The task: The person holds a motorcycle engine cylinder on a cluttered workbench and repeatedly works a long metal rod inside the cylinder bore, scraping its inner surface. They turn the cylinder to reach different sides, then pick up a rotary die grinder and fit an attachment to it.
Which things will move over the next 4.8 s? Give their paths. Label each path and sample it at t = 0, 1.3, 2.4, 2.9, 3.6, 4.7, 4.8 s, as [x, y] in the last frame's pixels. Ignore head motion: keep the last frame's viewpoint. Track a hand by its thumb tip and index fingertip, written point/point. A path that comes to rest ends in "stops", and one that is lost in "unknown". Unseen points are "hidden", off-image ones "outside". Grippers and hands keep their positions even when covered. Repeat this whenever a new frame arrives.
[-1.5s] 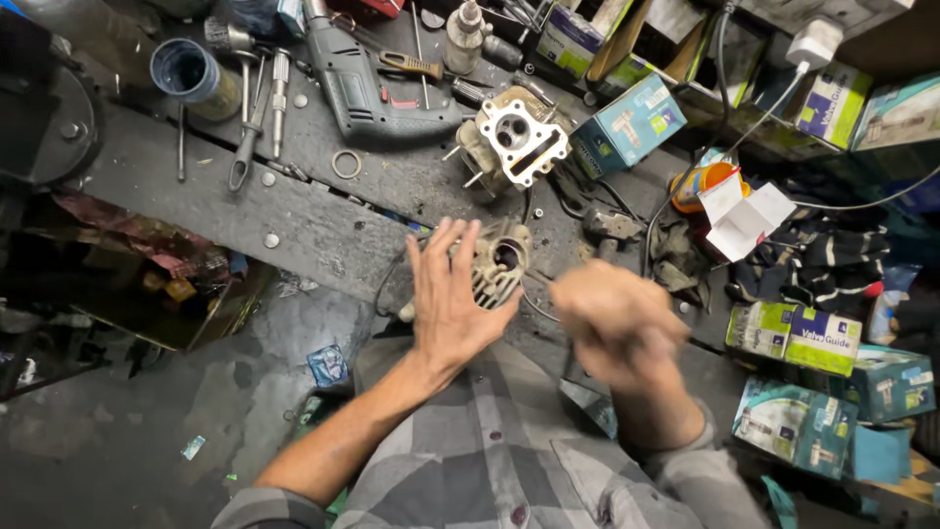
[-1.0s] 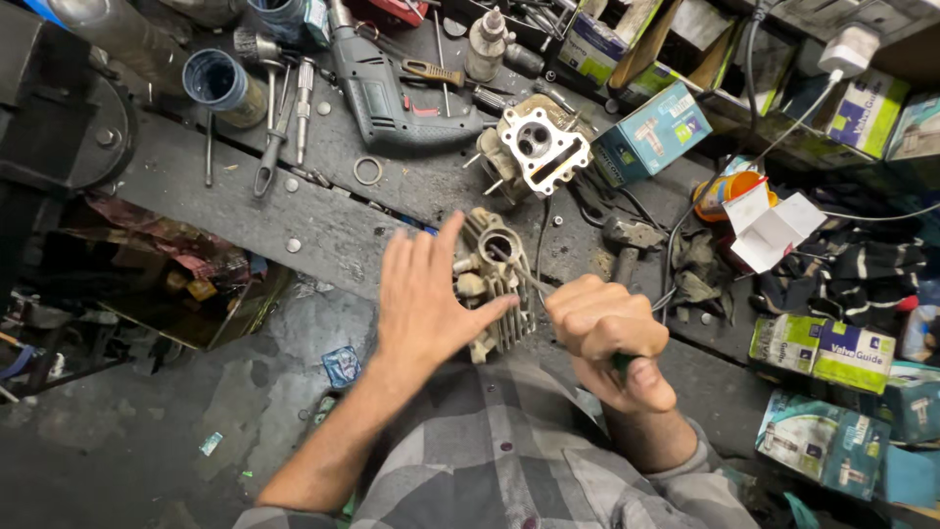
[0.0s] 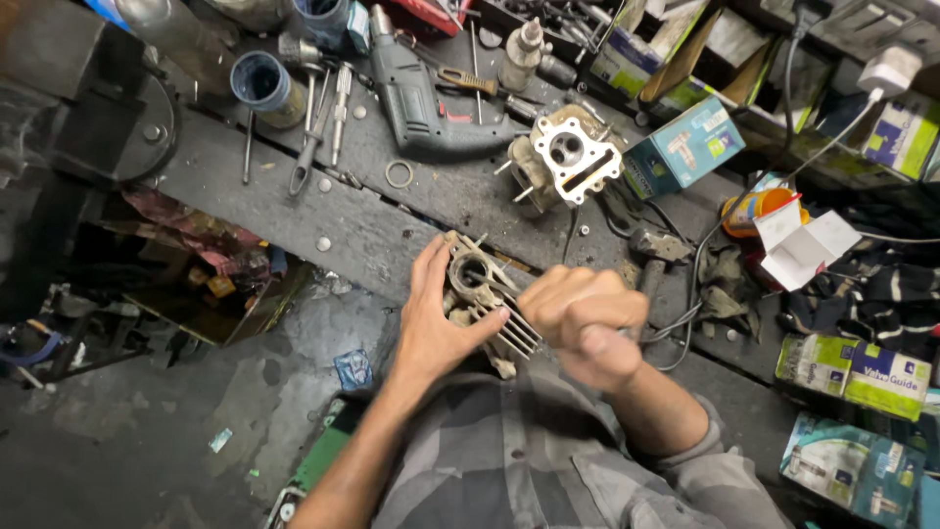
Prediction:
finned metal engine cylinder head: [485, 304] [498, 327] [505, 319] [497, 313] [469, 295] [506, 270] [510, 265]
long metal rod with green handle: [507, 297] [566, 320] [537, 334] [518, 337] [435, 288] [600, 286] [557, 249]
left hand: [501, 317]/[446, 238] [521, 351]/[472, 266] [534, 332]/[453, 265] [521, 328]/[433, 275] [484, 301]/[412, 260] [513, 273]/[499, 224] [512, 273]/[500, 220]
right hand: [624, 357]/[639, 356] [733, 393]/[703, 384] [683, 413]/[662, 390] [626, 420]/[631, 411] [536, 335]/[560, 331] [738, 434]/[683, 369] [695, 379]/[645, 330]

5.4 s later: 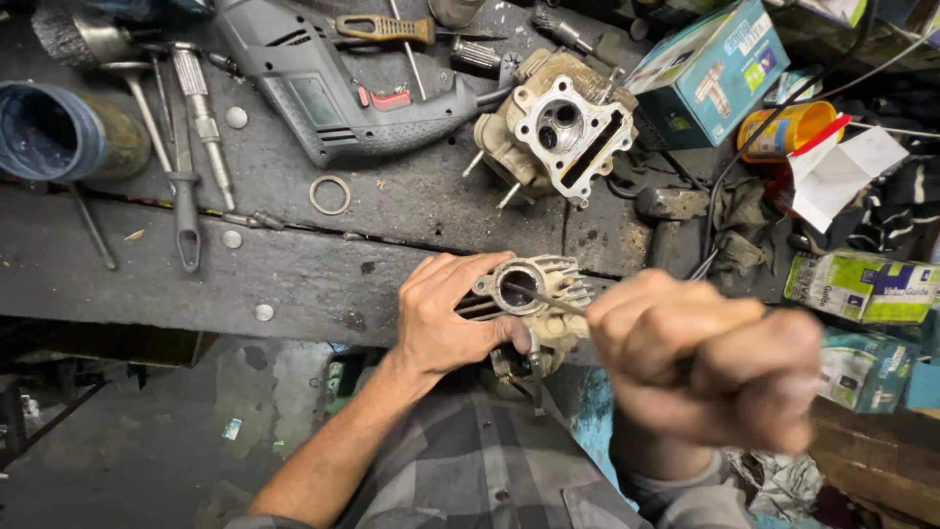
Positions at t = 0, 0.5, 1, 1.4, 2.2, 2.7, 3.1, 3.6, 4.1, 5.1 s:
finned metal engine cylinder head: [532, 312] [529, 313] [532, 312] [524, 314] [537, 323] [634, 331] [619, 321] [521, 330] stops
long metal rod with green handle: [564, 306] [599, 303] [599, 303] [595, 278] [678, 323] [714, 356] [807, 375] [673, 365] [584, 371] [593, 389]
left hand: [537, 334]/[501, 257] [524, 335]/[498, 259] [520, 341]/[499, 263] [522, 330]/[496, 267] [505, 368]/[543, 264] [612, 369]/[623, 250] [652, 397]/[663, 287] [524, 383]/[495, 269] [537, 376]/[502, 267] [541, 380]/[502, 272]
right hand: [871, 471]/[750, 403] [838, 418]/[752, 368] [837, 367]/[770, 335] [814, 318]/[760, 294] [900, 436]/[864, 396] outside/[919, 511] outside [823, 490]/[825, 495] outside/[784, 513] [784, 502]/[688, 455]

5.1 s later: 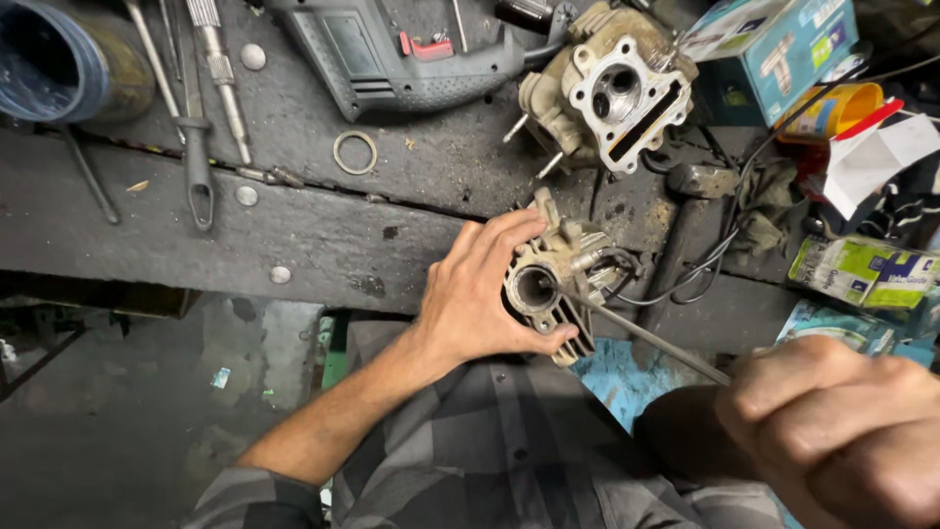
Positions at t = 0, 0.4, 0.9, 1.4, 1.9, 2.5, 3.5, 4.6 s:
finned metal engine cylinder head: [561, 282] [554, 282] [550, 279] [546, 272] [593, 279] [610, 271] [620, 268] [602, 279]
long metal rod with green handle: [658, 342] [572, 308] [650, 323] [638, 320] [628, 319] [698, 316] [798, 360] [743, 347]
left hand: [568, 332]/[541, 222] [555, 331]/[532, 222] [549, 336]/[524, 222] [542, 347]/[524, 215] [629, 346]/[572, 213] [610, 323]/[585, 228] [622, 314]/[595, 225] [605, 326]/[574, 235]
right hand: [876, 456]/[749, 409] [854, 437]/[756, 408] [826, 404]/[745, 391] [619, 337]/[627, 341] [836, 434]/[770, 414] outside/[872, 459] outside/[930, 491] outside/[859, 448]

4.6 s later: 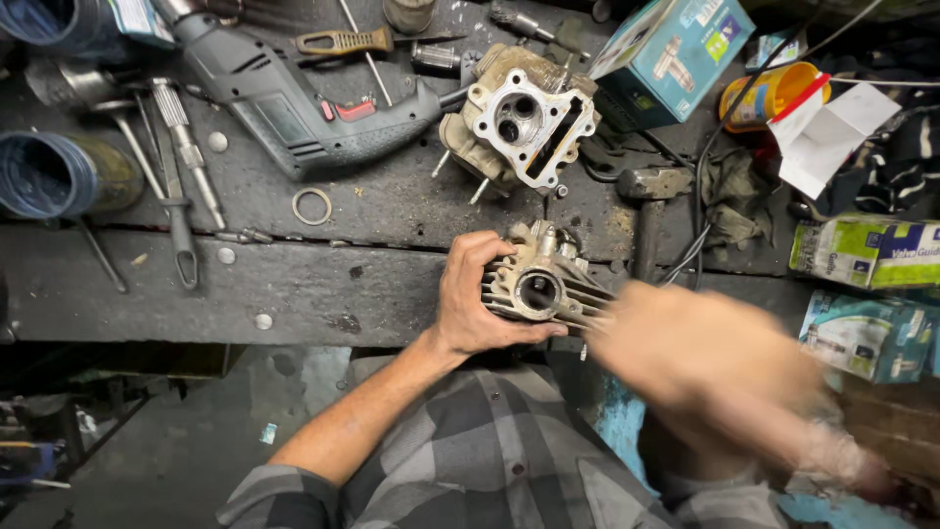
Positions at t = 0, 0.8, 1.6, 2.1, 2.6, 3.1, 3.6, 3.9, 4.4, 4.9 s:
finned metal engine cylinder head: [543, 285] [535, 318] [513, 314] [497, 323] [499, 328] [495, 329] [504, 323] stops
long metal rod with green handle: [590, 320] [594, 377] [569, 351] [501, 366] [552, 377] [482, 399] [475, 410] [489, 399] [553, 395] [506, 378]
left hand: [559, 332]/[506, 246] [572, 351]/[490, 303] [538, 319]/[453, 326] [534, 334]/[448, 338] [536, 348]/[447, 344] [536, 359]/[445, 341] [539, 348]/[450, 331] [539, 346]/[449, 330] [540, 332]/[457, 317] [545, 333]/[457, 317]
right hand: [795, 445]/[728, 411] [727, 397]/[700, 382] [930, 356]/[810, 356] [758, 281]/[673, 329] [822, 443]/[717, 411] [759, 445]/[674, 440] [755, 462]/[687, 491] [774, 428]/[716, 468] [730, 421]/[653, 386] [706, 384]/[669, 364]

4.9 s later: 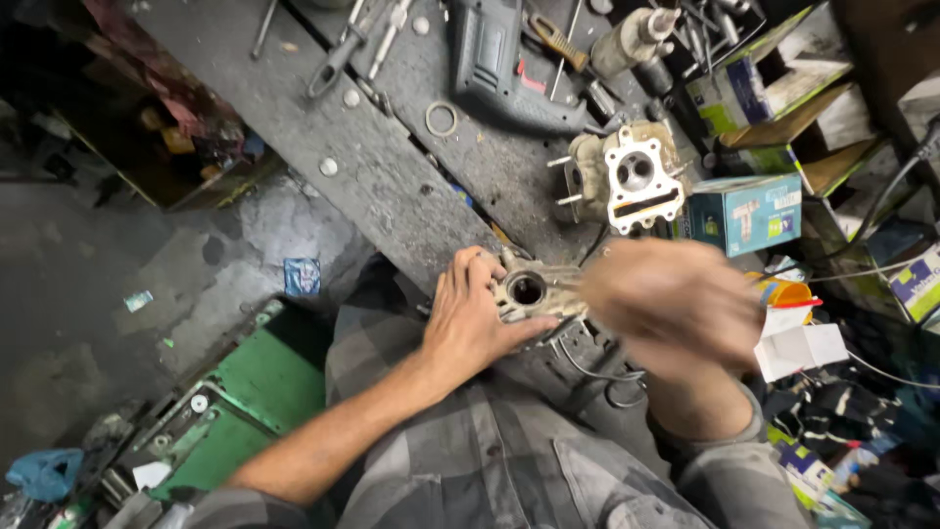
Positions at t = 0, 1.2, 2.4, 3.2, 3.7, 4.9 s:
finned metal engine cylinder head: [532, 298] [516, 285] [519, 294] [557, 345] [535, 346] [547, 357]
long metal rod with green handle: [570, 289] [581, 221] [525, 237] [683, 420] [585, 367] [586, 374]
left hand: [549, 326]/[497, 267] [525, 340]/[489, 232] [533, 344]/[523, 240] [573, 374]/[560, 270] [556, 366]/[524, 266] [572, 374]/[543, 270]
right hand: [738, 341]/[697, 339] [667, 246]/[710, 275] [608, 259]/[585, 271] outside [756, 490]/[678, 461] [671, 463]/[642, 457]

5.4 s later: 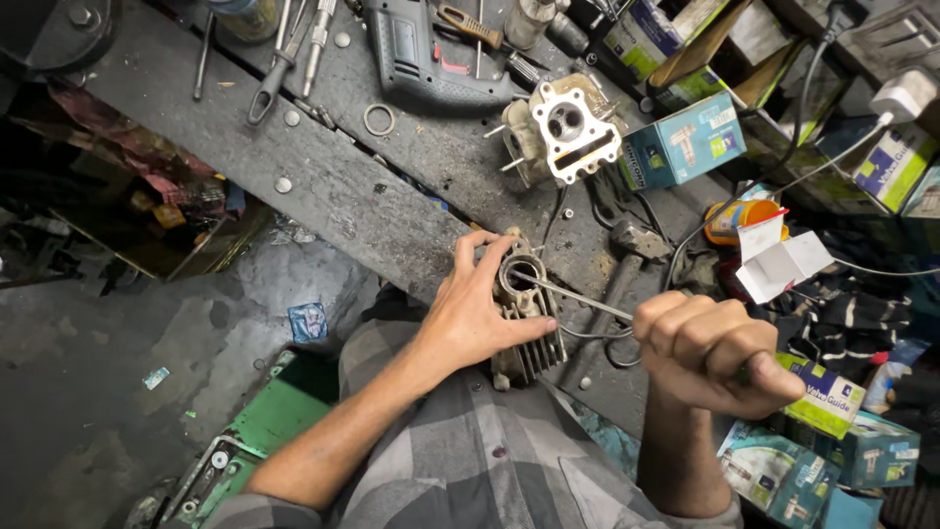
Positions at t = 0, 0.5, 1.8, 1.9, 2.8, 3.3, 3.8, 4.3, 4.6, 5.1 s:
finned metal engine cylinder head: [523, 312] [534, 315] [497, 297] [492, 298] [474, 298] [552, 317] [554, 320] [570, 327] stops
long metal rod with green handle: [585, 300] [604, 301] [533, 296] [524, 302] [611, 334] [673, 366] [586, 316] [674, 357] [662, 356] [661, 334]
left hand: [551, 330]/[509, 231] [563, 337]/[532, 239] [517, 298]/[475, 214] [504, 292]/[458, 224] [436, 315]/[452, 229] [572, 329]/[545, 246] [575, 346]/[550, 258] [591, 379]/[579, 279] stops
right hand: [777, 365]/[728, 371] [780, 346]/[740, 349] [640, 405]/[622, 391] [626, 400]/[614, 393] [731, 408]/[708, 400] outside/[860, 501] [741, 361]/[679, 356] outside/[815, 441] [932, 469]/[771, 420] [841, 409]/[753, 399]

